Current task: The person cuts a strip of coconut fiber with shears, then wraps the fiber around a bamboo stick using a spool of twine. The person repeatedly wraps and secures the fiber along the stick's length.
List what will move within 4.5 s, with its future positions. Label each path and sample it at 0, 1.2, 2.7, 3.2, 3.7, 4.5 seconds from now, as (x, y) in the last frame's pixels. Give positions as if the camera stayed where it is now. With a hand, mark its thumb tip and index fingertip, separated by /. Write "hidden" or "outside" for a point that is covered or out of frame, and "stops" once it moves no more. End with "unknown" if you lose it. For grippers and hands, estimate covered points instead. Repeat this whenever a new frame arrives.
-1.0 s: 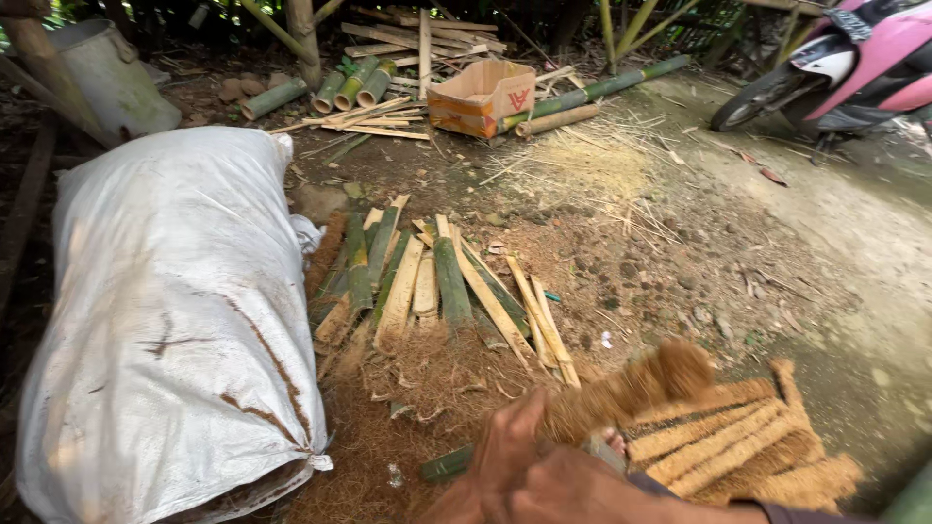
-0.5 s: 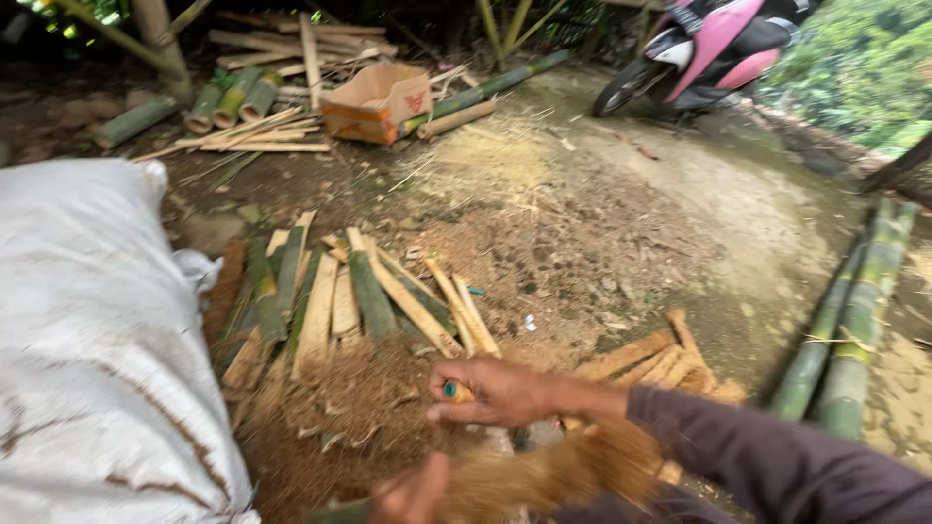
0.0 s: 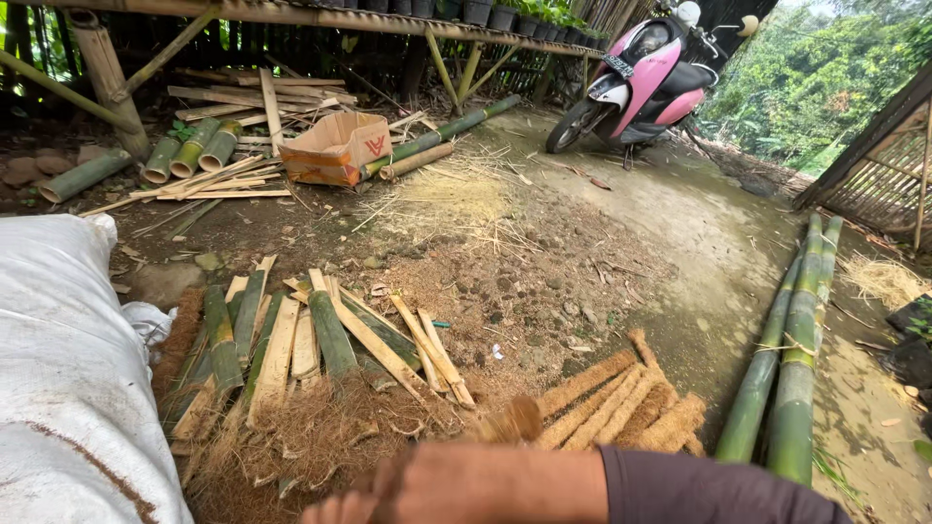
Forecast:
bamboo stick wrapped in coconut fiber: (495, 432) (369, 459) outside (366, 459) (420, 509) (398, 408)
small yellow twine spool with teal core: hidden hidden (377, 438) (387, 423) (396, 409) (441, 447)
left hand: (393, 496)/(379, 446) (323, 496)/(329, 449) (383, 522)/outside (325, 483)/(331, 454) (376, 522)/(387, 466) (419, 490)/(362, 441)
right hand: outside/(414, 506) (377, 458)/(376, 455) (359, 477)/(380, 455) (371, 504)/(391, 504) (372, 436)/(400, 418) (406, 459)/(409, 448)

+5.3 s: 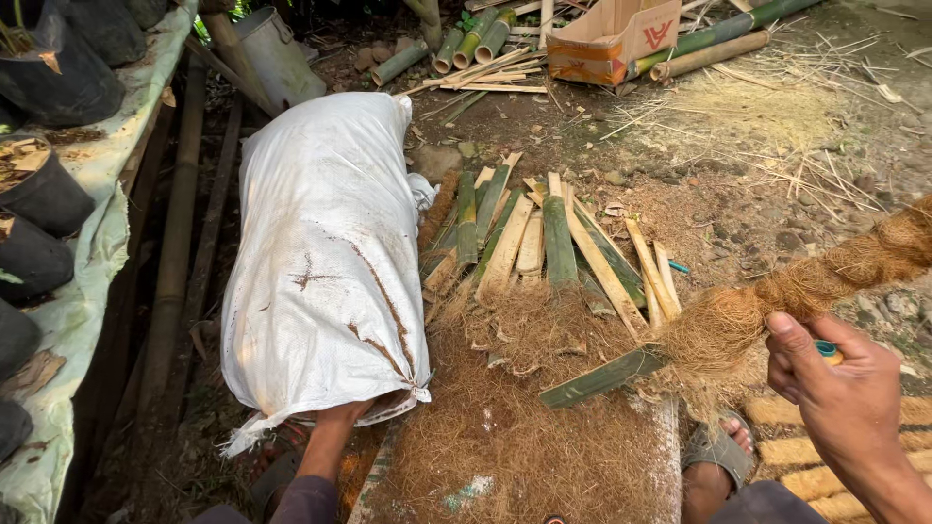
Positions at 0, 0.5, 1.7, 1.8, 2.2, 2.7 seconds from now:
bamboo stick wrapped in coconut fiber: (750, 309) (760, 306) (744, 310) (740, 311) (718, 313) (719, 319)
small yellow twine spool with teal core: (827, 352) (805, 362) (758, 376) (751, 375) (736, 376) (740, 385)
clump of loose coconut fiber: hidden hidden (380, 396) (365, 398) (368, 416) (354, 437)
left hand: (391, 349)/(383, 342) (414, 341)/(388, 325) (409, 386)/(397, 379) (400, 382)/(393, 380) (387, 394)/(371, 404) (304, 419)/(250, 430)
right hand: (773, 324)/(768, 349) (754, 337)/(761, 370) (710, 360)/(725, 393) (703, 361)/(718, 395) (689, 366)/(709, 398) (691, 377)/(703, 398)

